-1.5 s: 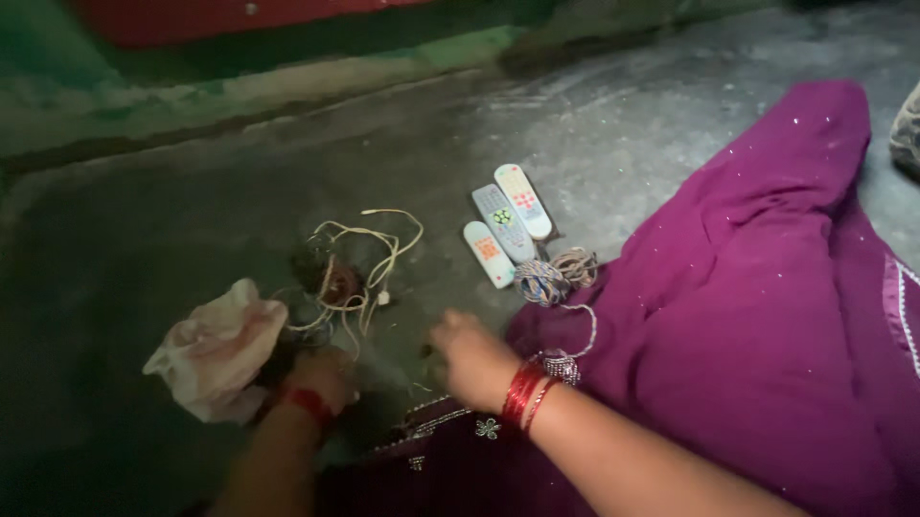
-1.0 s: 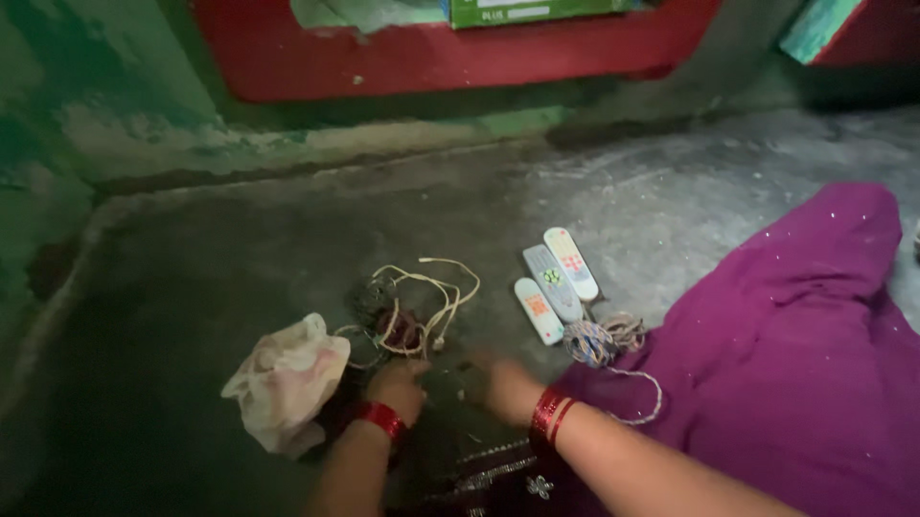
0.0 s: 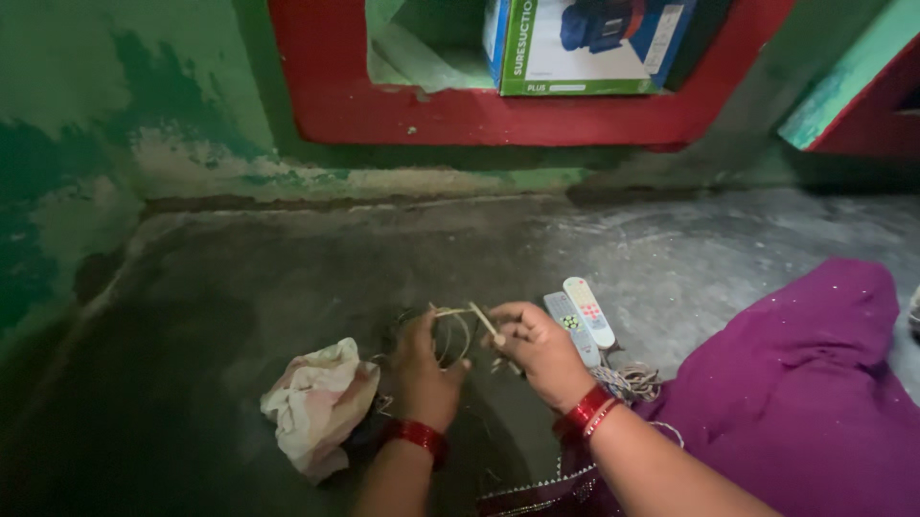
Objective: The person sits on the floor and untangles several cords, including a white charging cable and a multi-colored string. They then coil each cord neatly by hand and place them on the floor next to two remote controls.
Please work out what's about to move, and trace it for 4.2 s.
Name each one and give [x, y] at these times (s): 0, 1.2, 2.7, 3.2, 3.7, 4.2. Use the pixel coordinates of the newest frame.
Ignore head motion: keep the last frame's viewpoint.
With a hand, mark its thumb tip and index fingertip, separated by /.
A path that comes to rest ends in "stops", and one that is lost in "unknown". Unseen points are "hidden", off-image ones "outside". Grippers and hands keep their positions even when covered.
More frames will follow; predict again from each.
white charging cable: [460, 325] [421, 317] [500, 341] [496, 324] [409, 420] [574, 456]
left hand: [459, 362]/[433, 314] [415, 327]/[406, 307] [464, 344]/[475, 324] [449, 336]/[461, 337] [351, 344]/[356, 332] [564, 368]/[565, 361]
right hand: [497, 340]/[490, 316] [552, 351]/[543, 342] [550, 327]/[534, 312] [564, 321]/[559, 309] [669, 311]/[645, 324] [574, 414]/[553, 408]

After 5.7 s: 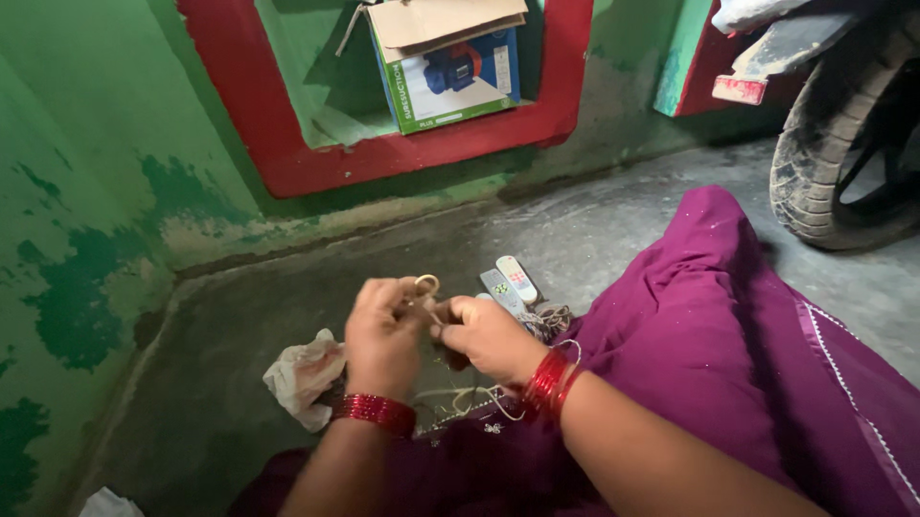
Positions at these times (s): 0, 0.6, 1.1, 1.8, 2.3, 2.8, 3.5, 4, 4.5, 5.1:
white charging cable: [431, 304] [446, 360] [435, 309] [460, 370] [447, 315] [438, 318] [442, 319] [414, 334] [440, 381] [440, 343]
left hand: [426, 306]/[426, 287] [420, 320]/[435, 304] [438, 314]/[441, 299] [437, 326]/[446, 297] [446, 322]/[456, 305] [433, 331]/[433, 314] [437, 323]/[452, 320] [420, 342]/[424, 338] [416, 375]/[426, 355] [434, 352]/[441, 343]
right hand: [434, 324]/[429, 331] [452, 296]/[447, 317] [448, 299]/[448, 309] [450, 302]/[450, 329] [457, 298]/[459, 325] [449, 318]/[444, 341] [445, 315]/[451, 327] [422, 325]/[425, 357] [433, 366]/[433, 340] [439, 313]/[437, 327]

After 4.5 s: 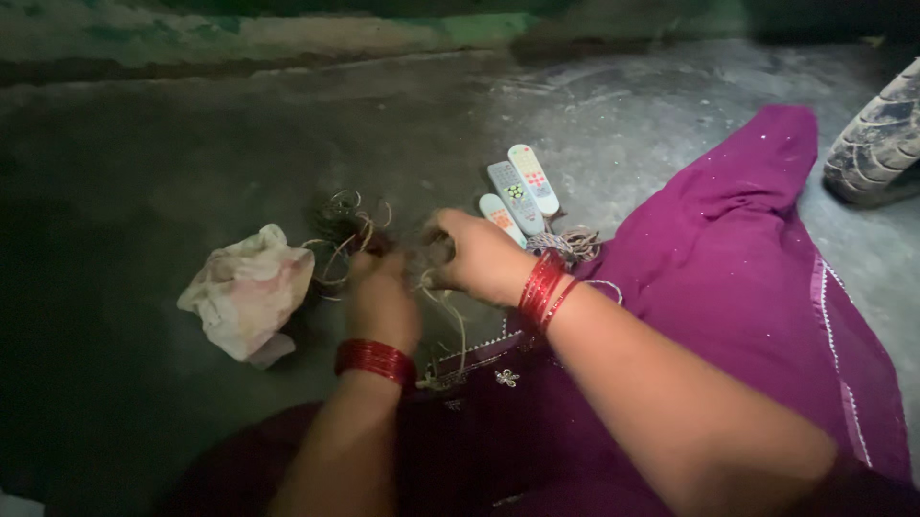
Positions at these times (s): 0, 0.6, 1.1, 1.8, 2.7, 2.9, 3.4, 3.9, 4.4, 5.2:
white charging cable: [431, 294] [447, 251] [389, 240] [443, 266] [448, 280] [453, 268] [433, 250] [462, 298] [380, 248] [444, 238]
left hand: [395, 282]/[408, 254] [437, 263]/[446, 248] [374, 238]/[372, 227] [415, 264]/[414, 246] [457, 299]/[460, 250] [441, 273]/[432, 222] [413, 245]/[415, 227] [449, 285]/[464, 272] [369, 233]/[364, 220] [431, 257]/[431, 231]
right hand: [427, 277]/[427, 238] [451, 207]/[444, 227] [409, 286]/[417, 274] [428, 238]/[434, 238] [446, 226]/[484, 239] [464, 227]/[495, 242] [490, 261]/[501, 261] [458, 253]/[440, 226] [416, 264]/[424, 282] [450, 226]/[439, 229]

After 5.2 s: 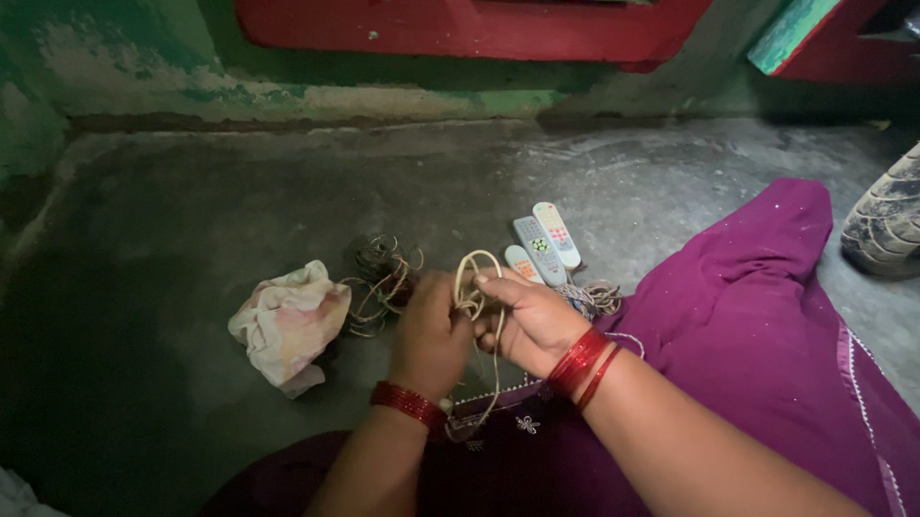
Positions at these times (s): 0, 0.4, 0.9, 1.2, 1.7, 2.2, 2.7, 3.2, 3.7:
white charging cable: [477, 292] [472, 297] [460, 307] [464, 300] [466, 294] [469, 317] [436, 306] [439, 307] [466, 352]
left hand: [465, 308]/[466, 284] [448, 293]/[467, 283] [444, 288]/[446, 275] [459, 295]/[479, 277] [478, 315]/[471, 288] [471, 338]/[470, 329] [449, 309]/[444, 287] [425, 298]/[422, 289] [466, 346]/[465, 340]
right hand: [484, 281]/[473, 282] [479, 289]/[482, 282] [473, 300]/[476, 294] [480, 289]/[481, 288] [477, 297]/[478, 297] [495, 274]/[490, 272] [455, 318]/[454, 306] [456, 339]/[469, 344] [477, 330]/[503, 323]

